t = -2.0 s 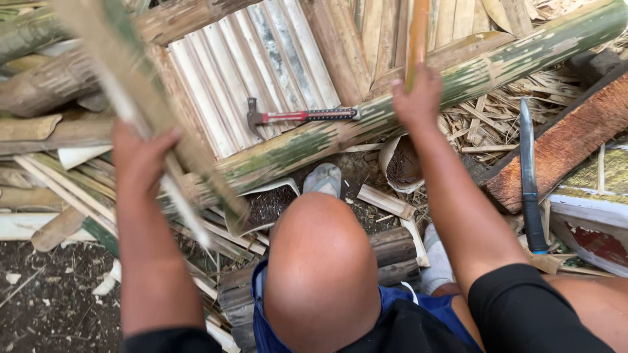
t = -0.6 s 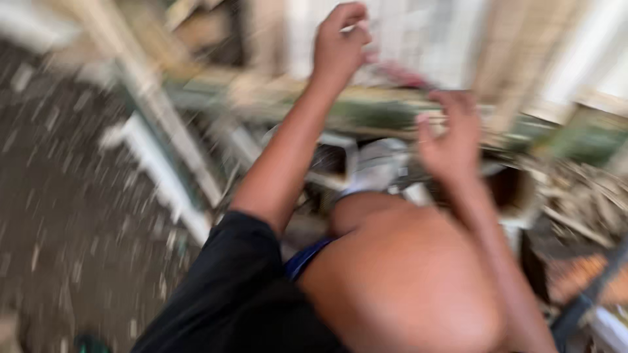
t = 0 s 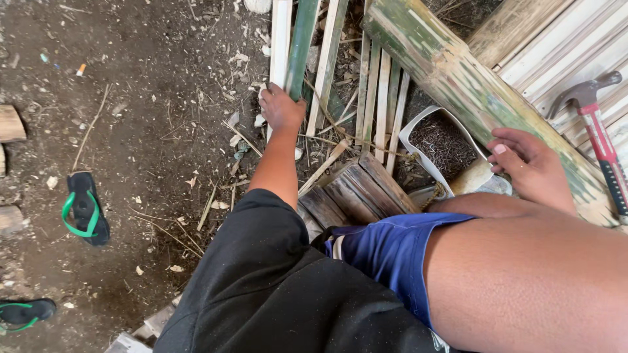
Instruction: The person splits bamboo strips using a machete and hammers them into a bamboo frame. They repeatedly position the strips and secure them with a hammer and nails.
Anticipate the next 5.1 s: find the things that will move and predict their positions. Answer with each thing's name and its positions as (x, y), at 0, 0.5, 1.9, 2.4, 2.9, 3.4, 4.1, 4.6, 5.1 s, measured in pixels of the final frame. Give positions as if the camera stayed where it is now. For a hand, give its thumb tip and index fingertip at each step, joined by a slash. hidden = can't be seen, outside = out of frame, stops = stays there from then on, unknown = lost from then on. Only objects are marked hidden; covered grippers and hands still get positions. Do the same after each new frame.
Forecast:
green-backed bamboo slat: (302, 41) (297, 33) outside outside outside outside outside outside outside
white bamboo slat: (281, 41) (277, 38) outside outside stops
left hand: (299, 102)/(267, 84) (290, 94)/(261, 78) outside outside outside (596, 83)/(577, 91) outside outside outside
right hand: (498, 149)/(495, 134) (499, 154)/(496, 140) outside outside (600, 227)/outside (502, 175)/(545, 148) outside outside outside

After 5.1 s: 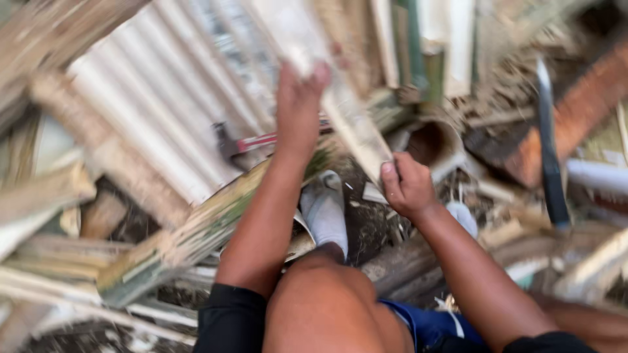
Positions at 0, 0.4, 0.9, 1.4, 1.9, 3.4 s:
machete with black and blue handle: (548, 142) (509, 137) outside outside outside outside
tan dry bamboo slat: (319, 74) (528, 122) outside outside outside hidden
left hand: (319, 68)/(317, 48) outside outside outside outside unknown
right hand: (392, 156)/(391, 155) (527, 187)/(539, 189) outside outside outside outside

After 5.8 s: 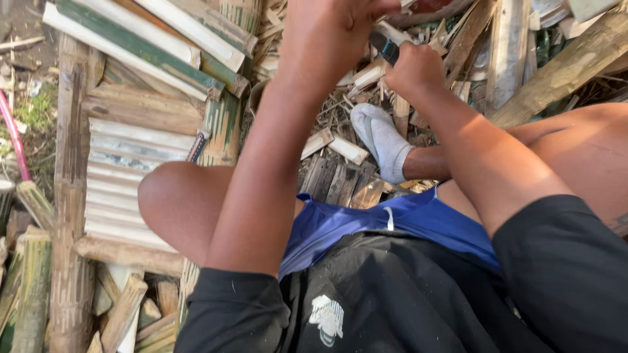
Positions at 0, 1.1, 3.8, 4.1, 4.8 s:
machete with black and blue handle: (378, 41) (369, 101) (342, 61) (378, 63) (317, 41)
tan dry bamboo slat: hidden (428, 8) hidden outside outside
right hand: (382, 68)/(395, 67) (365, 109)/(378, 111) (364, 124)/(377, 124) (379, 117)/(391, 119) (342, 97)/(358, 87)

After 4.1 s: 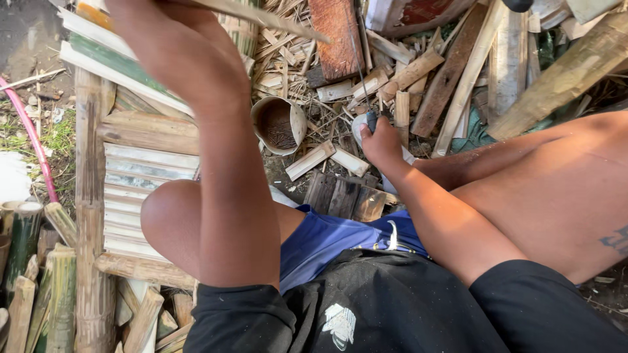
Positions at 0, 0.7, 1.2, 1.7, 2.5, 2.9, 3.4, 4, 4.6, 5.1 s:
machete with black and blue handle: (360, 74) (286, 61) (273, 60) (325, 56) (359, 92) (341, 64) (298, 48) (326, 55) (292, 48) (302, 40)
tan dry bamboo slat: (255, 16) (256, 28) (245, 30) (251, 41) (251, 46) (238, 27) (237, 23) (241, 23) (236, 25) (240, 17)
left hand: outside (211, 14)/(226, 1) (191, 26)/(201, 3) (159, 39)/(187, 38) (154, 45)/(189, 53) (184, 5)/(207, 10) (198, 2)/(221, 11) outside/(216, 6) outside outside/(219, 10)
right hand: (362, 127)/(375, 129) (313, 116)/(330, 105) (311, 116)/(327, 106) (335, 102)/(348, 106) (354, 105)/(367, 102) (348, 111)/(362, 114) (316, 103)/(333, 101) (341, 102)/(356, 98) (311, 102)/(326, 96) (313, 97)/(329, 91)

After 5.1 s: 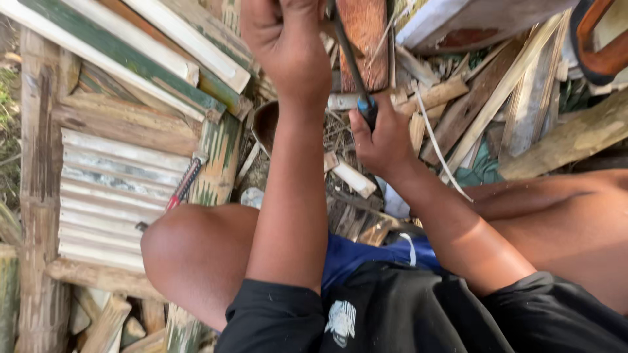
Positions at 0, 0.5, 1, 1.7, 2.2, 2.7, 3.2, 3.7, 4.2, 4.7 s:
machete with black and blue handle: (348, 57) (379, 89) (383, 78) (416, 56) (382, 62) (351, 60) (348, 75) (376, 77) (370, 75) (328, 49)
tan dry bamboo slat: (329, 29) (328, 45) (325, 52) (335, 73) (326, 34) (345, 53) (352, 37) (333, 51) (294, 38) (316, 31)
left hand: outside/(303, 19) outside/(297, 11) (298, 18)/(319, 28) outside/(336, 5) outside/(322, 1) (249, 9)/(283, 45) (242, 5)/(286, 42) (237, 5)/(275, 49) (184, 3)/(248, 13) outside/(261, 20)
right hand: (354, 117)/(367, 112) (384, 131)/(398, 131) (388, 125)/(397, 133) (404, 109)/(408, 117) (387, 119)/(397, 115) (353, 112)/(365, 118) (355, 105)/(365, 108) (369, 113)/(378, 115) (374, 121)/(384, 120) (346, 114)/(357, 108)

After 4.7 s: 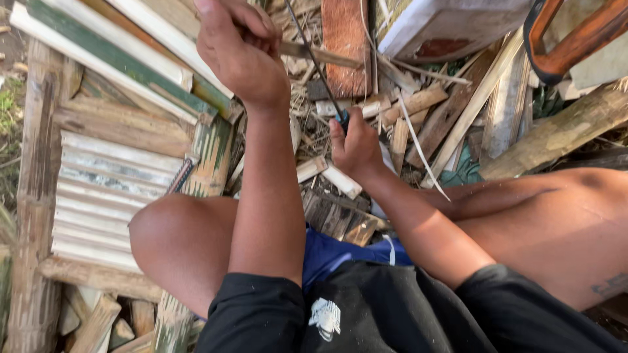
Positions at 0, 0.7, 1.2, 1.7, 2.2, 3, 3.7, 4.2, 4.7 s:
machete with black and blue handle: (316, 64) (360, 107) (361, 93) (381, 101) (381, 94) (350, 68) (368, 89) (372, 94) (301, 152)
tan dry bamboo slat: (299, 51) (294, 72) (305, 75) (299, 60) (295, 52) (309, 58) (300, 71) (191, 181) (141, 320)
left hand: (196, 22)/(251, 41) (189, 29)/(236, 60) (218, 21)/(253, 53) (221, 10)/(257, 44) (225, 21)/(267, 28) (261, 16)/(280, 31) (227, 42)/(269, 33) (183, 128)/(198, 126) (175, 321)/(165, 322)
right hand: (332, 123)/(344, 118) (354, 130)/(365, 131) (369, 133)/(383, 133) (379, 132)/(392, 134) (385, 134)/(396, 138) (360, 129)/(370, 128) (374, 129)/(384, 134) (377, 126)/(385, 138) (297, 177)/(307, 170)

